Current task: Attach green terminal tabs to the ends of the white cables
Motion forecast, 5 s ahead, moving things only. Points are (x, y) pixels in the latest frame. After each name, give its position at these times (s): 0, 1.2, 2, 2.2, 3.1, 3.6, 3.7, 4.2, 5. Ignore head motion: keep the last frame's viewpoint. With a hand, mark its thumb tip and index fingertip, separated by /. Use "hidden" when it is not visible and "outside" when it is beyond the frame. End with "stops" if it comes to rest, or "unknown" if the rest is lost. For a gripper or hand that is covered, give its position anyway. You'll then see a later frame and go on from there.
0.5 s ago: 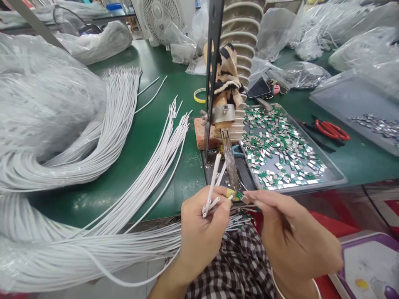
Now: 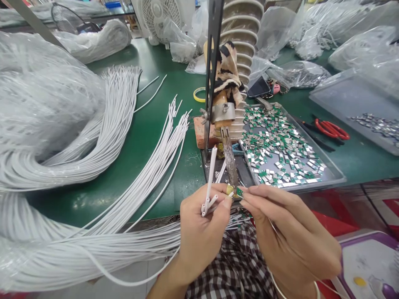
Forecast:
bunch of white cables: (208, 202) (204, 199) (247, 255) (236, 252) (213, 228) (214, 217) (213, 215) (209, 215) (203, 209)
thin solder wire: (274, 228) (287, 238) (265, 220) (286, 220) outside (286, 216) (299, 251) (298, 255) (285, 255)
green terminal tab: hidden hidden hidden hidden hidden (254, 192) (243, 202) (242, 202) (238, 194)
left hand: (224, 197)/(232, 211) (223, 195)/(230, 209) (251, 246)/(260, 264) (235, 240)/(253, 227) (233, 219)/(243, 229) (231, 209)/(240, 220) (232, 207)/(240, 218) (229, 205)/(237, 218) (225, 198)/(235, 212)
right hand: (254, 198)/(243, 196) (252, 197)/(246, 195) (273, 231)/(269, 235) unknown

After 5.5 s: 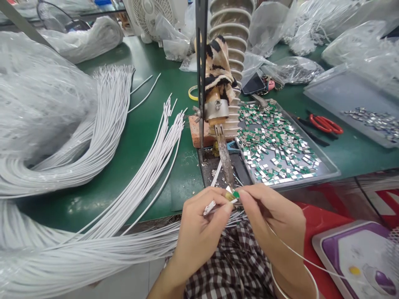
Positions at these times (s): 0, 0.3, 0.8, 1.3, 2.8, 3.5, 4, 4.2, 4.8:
bunch of white cables: (209, 208) (200, 204) (198, 201) (201, 207) (209, 217) (203, 210) (203, 209) (202, 206) (198, 200)
thin solder wire: (293, 251) (274, 230) (269, 227) (256, 201) (300, 214) (293, 248) (295, 255) (289, 222) (280, 239)
green terminal tab: (236, 195) (232, 191) (230, 188) (232, 196) hidden hidden hidden hidden hidden
left hand: (226, 203)/(233, 216) (222, 199)/(226, 213) (223, 196)/(227, 206) (227, 205)/(230, 218) (228, 209)/(237, 214) (227, 200)/(233, 210) (226, 200)/(233, 213) (226, 199)/(232, 213) (224, 194)/(230, 208)
right hand: (242, 191)/(236, 197) (250, 196)/(248, 185) (244, 192)/(239, 187) (257, 209)/(256, 203) (265, 168)/(263, 171) (241, 196)/(238, 195) (251, 197)/(247, 195) (263, 195)/(256, 187) (247, 198)/(240, 193)

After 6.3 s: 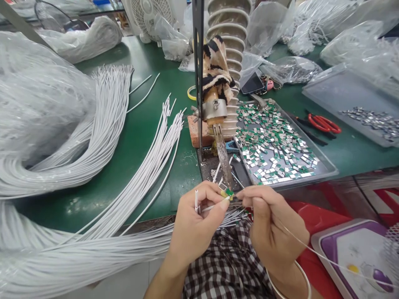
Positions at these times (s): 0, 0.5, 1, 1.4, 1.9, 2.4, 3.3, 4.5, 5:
bunch of white cables: (197, 202) (182, 234) (204, 248) (209, 237) (209, 236) (204, 230) (205, 213) (200, 199) (198, 202)
thin solder wire: (298, 241) (329, 250) (313, 284) (303, 284) (303, 245) (321, 195) (289, 263) (290, 247) (295, 231)
green terminal tab: (229, 193) (259, 210) hidden hidden hidden hidden hidden hidden hidden
green terminal tab: hidden hidden hidden hidden hidden hidden (235, 199) (234, 191) (231, 192)
left hand: (226, 200)/(226, 212) (197, 215)/(217, 212) (231, 235)/(236, 243) (226, 223)/(234, 244) (231, 224)/(236, 234) (235, 223)/(239, 226) (223, 206)/(233, 217) (219, 194)/(228, 206) (217, 196)/(226, 207)
right hand: (251, 198)/(241, 195) (256, 220)/(261, 222) (240, 233)/(241, 240) (240, 226)/(235, 231) (244, 219)/(247, 240) (269, 162)/(269, 168) (240, 202)/(236, 199) (247, 200)/(239, 194) (253, 203)/(243, 204)

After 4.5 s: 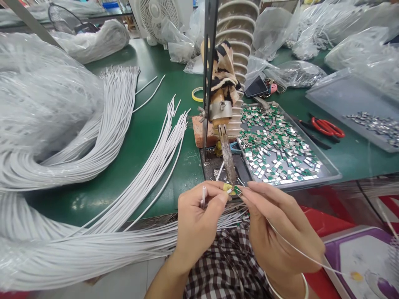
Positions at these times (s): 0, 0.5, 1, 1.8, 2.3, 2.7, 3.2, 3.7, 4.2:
bunch of white cables: (204, 198) (201, 200) (202, 197) (202, 200) (201, 198) (201, 201) (205, 198) (202, 194) (216, 209)
thin solder wire: (292, 246) (297, 230) (295, 229) (297, 223) (293, 235) (300, 231) (300, 222) (292, 236) (319, 238)
green terminal tab: (237, 190) (234, 192) (236, 191) (237, 193) (237, 189) (236, 192) (234, 190) (231, 188) (241, 199)
left hand: (222, 193)/(231, 204) (220, 195)/(229, 206) (222, 192)/(229, 203) (224, 195)/(231, 205) (223, 193)/(230, 203) (224, 196)/(230, 206) (227, 198)/(230, 210) (226, 194)/(227, 206) (231, 206)/(237, 219)
right hand: (250, 200)/(242, 193) (256, 203)/(246, 203) (253, 196)/(245, 193) (251, 197)/(245, 190) (248, 200)/(241, 194) (254, 200)/(246, 197) (252, 195)/(249, 190) (242, 199)/(239, 195) (274, 213)/(259, 205)

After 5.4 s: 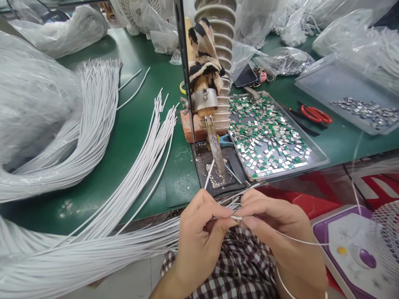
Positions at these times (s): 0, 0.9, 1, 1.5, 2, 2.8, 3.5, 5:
bunch of white cables: (215, 218) (202, 212) (203, 212) (204, 209) (199, 205) (211, 201) (202, 194) (224, 221)
thin solder wire: (299, 241) (315, 215) (304, 227) (287, 241) (275, 250) (290, 225) (284, 230) (290, 242)
green terminal tab: hidden (251, 183) (238, 191) (229, 190) (228, 185) (231, 186) (223, 181) hidden
left hand: (233, 213)/(236, 221) (218, 196)/(224, 205) (219, 196)/(225, 205) (220, 195)/(227, 204) (218, 189)/(224, 197) (224, 194)/(229, 201) (218, 185)/(219, 195) (220, 216)/(227, 237)
right hand: (241, 215)/(235, 219) (258, 171)/(254, 170) (243, 187)/(242, 186) (234, 193)/(231, 189) (239, 188)/(237, 185) (239, 187)/(232, 191) (237, 189)/(232, 187) (233, 216)/(229, 226)

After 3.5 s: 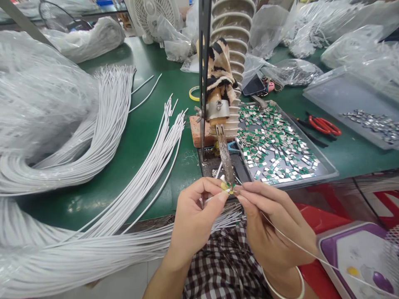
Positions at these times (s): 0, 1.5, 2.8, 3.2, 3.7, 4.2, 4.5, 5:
bunch of white cables: (209, 199) (229, 228) (224, 211) (225, 207) (223, 198) (223, 198) (221, 204) (220, 195)
thin solder wire: (292, 242) (298, 255) (300, 244) (293, 245) (300, 231) (297, 224) (294, 224) (298, 234)
green terminal tab: hidden hidden (242, 203) (236, 201) (234, 192) (234, 194) (235, 194) (229, 189)
left hand: (225, 192)/(225, 202) (226, 223)/(231, 245) (223, 208)/(232, 221) (224, 206)/(233, 218) (222, 196)/(231, 208) (222, 198)/(230, 210) (228, 202)/(234, 210) (223, 193)/(228, 205)
right hand: (243, 197)/(239, 195) (239, 224)/(235, 234) (249, 202)/(250, 202) (239, 206)/(240, 207) (248, 201)/(243, 197) (249, 205)/(242, 201) (245, 195)/(238, 199) (245, 201)/(241, 198)

